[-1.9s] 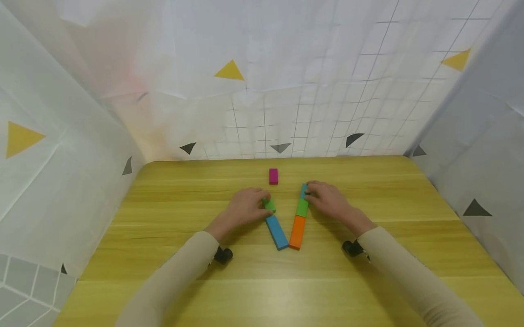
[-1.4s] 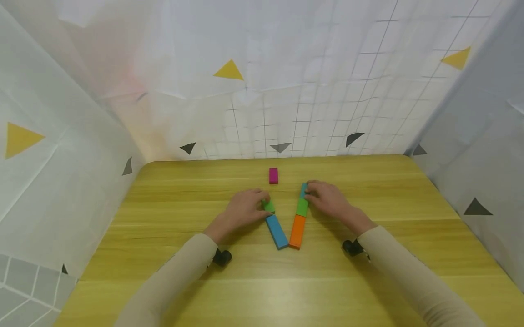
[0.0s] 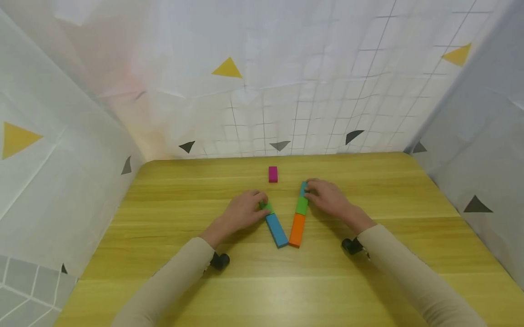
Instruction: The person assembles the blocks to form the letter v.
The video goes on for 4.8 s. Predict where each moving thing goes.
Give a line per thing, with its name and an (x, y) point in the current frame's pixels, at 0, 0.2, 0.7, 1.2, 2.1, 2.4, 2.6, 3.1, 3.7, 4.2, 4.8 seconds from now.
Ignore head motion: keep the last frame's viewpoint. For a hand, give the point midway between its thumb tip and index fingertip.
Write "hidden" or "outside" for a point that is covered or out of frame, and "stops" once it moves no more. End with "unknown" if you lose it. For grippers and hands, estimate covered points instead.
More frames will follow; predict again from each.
left hand: (274, 209) (274, 209) (274, 209) (274, 211) (275, 211) (275, 211) (275, 211) (275, 210) (272, 197) (269, 189) (270, 182)

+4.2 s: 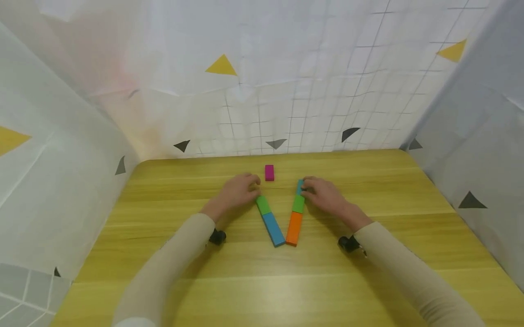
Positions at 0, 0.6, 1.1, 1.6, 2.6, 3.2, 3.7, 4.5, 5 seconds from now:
magenta block: (269, 173) (269, 173) (269, 173) (270, 174) (271, 173) (270, 173) (269, 173) (261, 171) (257, 174)
left hand: (266, 188) (267, 181) (270, 177) (273, 174) (274, 177) (275, 178) (275, 178) (269, 178) (265, 180)

